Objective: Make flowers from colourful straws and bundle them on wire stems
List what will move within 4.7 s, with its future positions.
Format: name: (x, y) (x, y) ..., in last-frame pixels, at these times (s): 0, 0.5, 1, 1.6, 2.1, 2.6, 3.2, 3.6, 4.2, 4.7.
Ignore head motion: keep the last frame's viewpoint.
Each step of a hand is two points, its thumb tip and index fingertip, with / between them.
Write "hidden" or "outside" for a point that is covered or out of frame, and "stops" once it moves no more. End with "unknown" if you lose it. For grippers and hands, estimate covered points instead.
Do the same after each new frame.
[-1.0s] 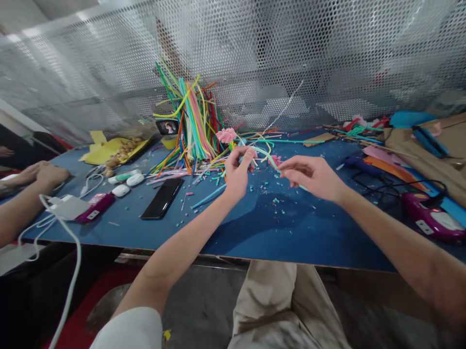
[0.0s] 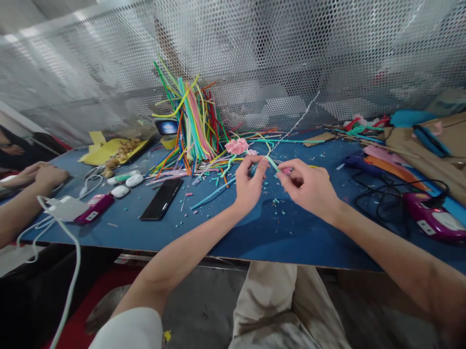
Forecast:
pink and blue flower bunch on wire stem: (256, 159) (265, 161) (275, 171) (279, 170) (285, 167) (280, 165) (283, 175) (284, 182) (285, 171) (275, 173)
light green pipe cleaner: (275, 167) (281, 166) (279, 167) (280, 169) (280, 166) (280, 164) (283, 176) (280, 179) (288, 167) (342, 183)
left hand: (267, 160)/(267, 164) (269, 160)/(266, 169) (279, 168)/(275, 178) (283, 173)/(280, 179) (290, 174)/(288, 171) (280, 168)/(280, 170) (284, 177)/(283, 182) (280, 184)/(277, 189) (294, 179)/(288, 166) (280, 168)/(278, 165)
right hand: (279, 177)/(277, 171) (280, 172)/(279, 148) (283, 171)/(272, 159) (282, 172)/(279, 171) (288, 164)/(286, 168) (283, 168)/(279, 164) (286, 177)/(284, 172) (281, 180)/(278, 179) (293, 159)/(290, 161) (286, 165)/(281, 168)

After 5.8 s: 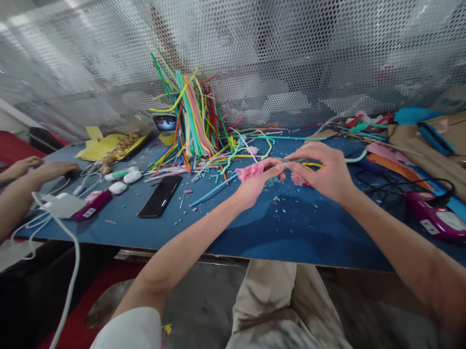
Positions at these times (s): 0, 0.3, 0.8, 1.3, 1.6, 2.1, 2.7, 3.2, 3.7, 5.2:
pink and blue flower bunch on wire stem: (274, 172) (281, 164) (279, 164) (279, 169) (280, 171) (278, 169) (260, 162) (285, 184) (299, 150) (297, 156)
light green pipe cleaner: (348, 160) (287, 162) (284, 164) (285, 167) (349, 188) (299, 185) (273, 220) (281, 245) (281, 206) (263, 174)
left hand: (287, 166)/(286, 171) (288, 167)/(288, 163) (278, 169)/(281, 167) (282, 172)/(279, 175) (287, 176)/(284, 170) (280, 173)/(282, 170) (265, 162)/(265, 163) (284, 188)/(285, 188) (257, 148)/(270, 147) (276, 193)/(283, 169)
right hand: (288, 165)/(287, 163) (292, 158)/(293, 162) (285, 163)/(287, 166) (287, 167)/(287, 171) (289, 169)/(292, 174) (286, 168)/(286, 173) (327, 138)/(325, 141) (291, 183)/(290, 190) (300, 160)/(305, 168) (300, 162)/(297, 171)

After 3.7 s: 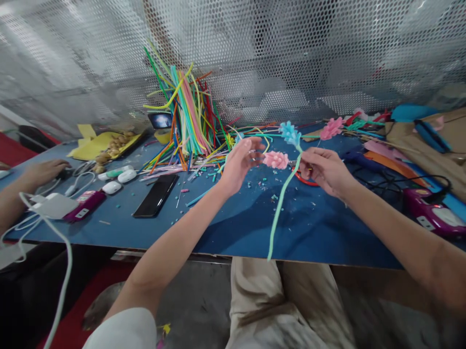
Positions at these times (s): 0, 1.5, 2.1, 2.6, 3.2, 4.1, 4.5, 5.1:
pink and blue flower bunch on wire stem: (297, 147) (295, 153) (285, 162) (284, 164) (278, 179) (277, 172) stops
light green pipe cleaner: (280, 204) (261, 172) (282, 169) (283, 174) (280, 181) hidden hidden (251, 141)
left hand: (254, 145)/(268, 144) (274, 191)/(281, 167) (279, 177)/(276, 179) (282, 182)/(279, 185) (280, 188)/(275, 187) (286, 178)/(277, 169) (283, 182)/(278, 172) (281, 182)/(276, 173)
right hand: (299, 157)/(303, 166) (298, 159)/(296, 168) (289, 167)/(289, 169) (288, 170)/(290, 176) (284, 183)/(287, 185) (284, 177)/(285, 177) (280, 180)/(279, 167) (279, 181)/(274, 184)

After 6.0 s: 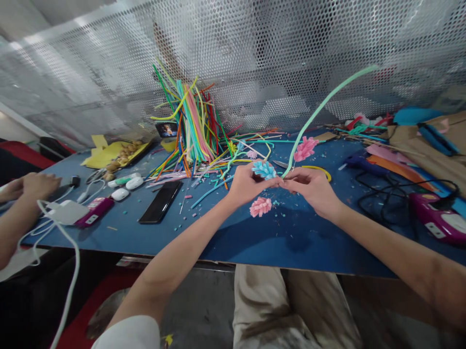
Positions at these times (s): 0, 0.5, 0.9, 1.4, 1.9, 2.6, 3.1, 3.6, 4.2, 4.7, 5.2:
pink and blue flower bunch on wire stem: (275, 176) (276, 177) (282, 180) (282, 181) (284, 183) (269, 173) (261, 163) (271, 169) (278, 173) (282, 173) (285, 174)
light green pipe cleaner: (315, 114) (320, 92) (290, 134) (270, 136) (276, 152) (271, 103) (331, 171) (293, 201) (256, 231) (247, 206) (248, 200)
left hand: (283, 182)/(272, 180) (286, 182)/(276, 178) (290, 185)/(280, 178) (288, 185)/(281, 178) (294, 191)/(284, 182) (281, 170)/(273, 172) (271, 163)/(266, 168) unknown
right hand: (280, 185)/(283, 183) (290, 173)/(287, 175) (300, 161)/(301, 143) (318, 135)/(304, 147) (277, 157)/(287, 166) (266, 150)/(281, 147) (276, 178)/(278, 181) (294, 163)/(289, 164) (285, 181)/(286, 186) (288, 180)/(291, 184) (288, 182)/(292, 184)

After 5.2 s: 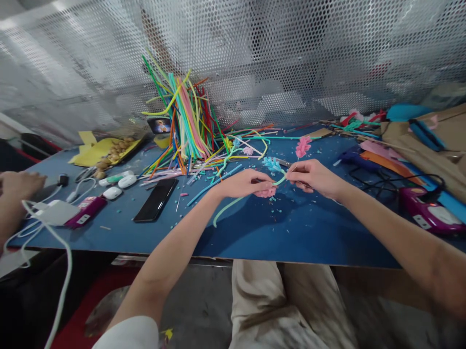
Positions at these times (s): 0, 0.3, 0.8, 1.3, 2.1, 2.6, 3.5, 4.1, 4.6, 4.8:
pink and blue flower bunch on wire stem: (281, 170) (280, 170) (280, 159) (278, 170) (279, 164) (272, 171) (274, 188) stops
light green pipe cleaner: (244, 197) (272, 180) (281, 179) (281, 178) (263, 174) (274, 177) (261, 150) (258, 158) (253, 150) (247, 132)
left hand: (274, 188)/(278, 191) (271, 178)/(271, 184) (277, 191)/(278, 194) (277, 177)/(274, 177) (259, 162)/(261, 146) (272, 176)/(268, 165) (271, 184)/(274, 182) (273, 180)/(274, 180) stops
right hand: (284, 178)/(288, 180) (285, 178)/(288, 180) (286, 168)/(286, 171) (286, 177)/(287, 181) (287, 171)/(288, 174) (279, 178)/(280, 179) (278, 181)/(274, 175) (280, 179)/(275, 178) stops

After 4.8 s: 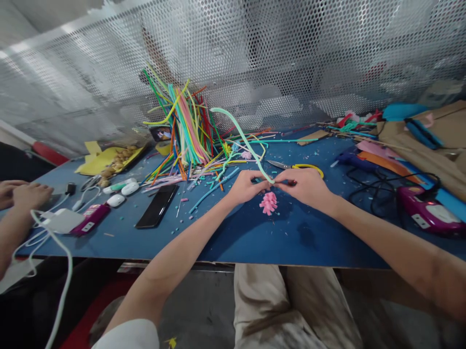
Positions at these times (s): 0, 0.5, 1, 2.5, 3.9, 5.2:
pink and blue flower bunch on wire stem: (270, 190) (266, 192) (266, 190) (280, 173) (274, 178) (274, 172)
light green pipe cleaner: (244, 138) (226, 196) (222, 188) (226, 172) (253, 145) (325, 168)
left hand: (273, 183)/(272, 186) (274, 182)/(273, 183) (274, 178)/(273, 179) (271, 177)/(273, 179) (276, 182)/(277, 178) (271, 175)/(274, 163)
right hand: (277, 183)/(274, 184) (276, 190)/(269, 188) (278, 189)/(267, 189) (288, 175)/(285, 165) (282, 179)/(281, 183) (282, 175)/(283, 182)

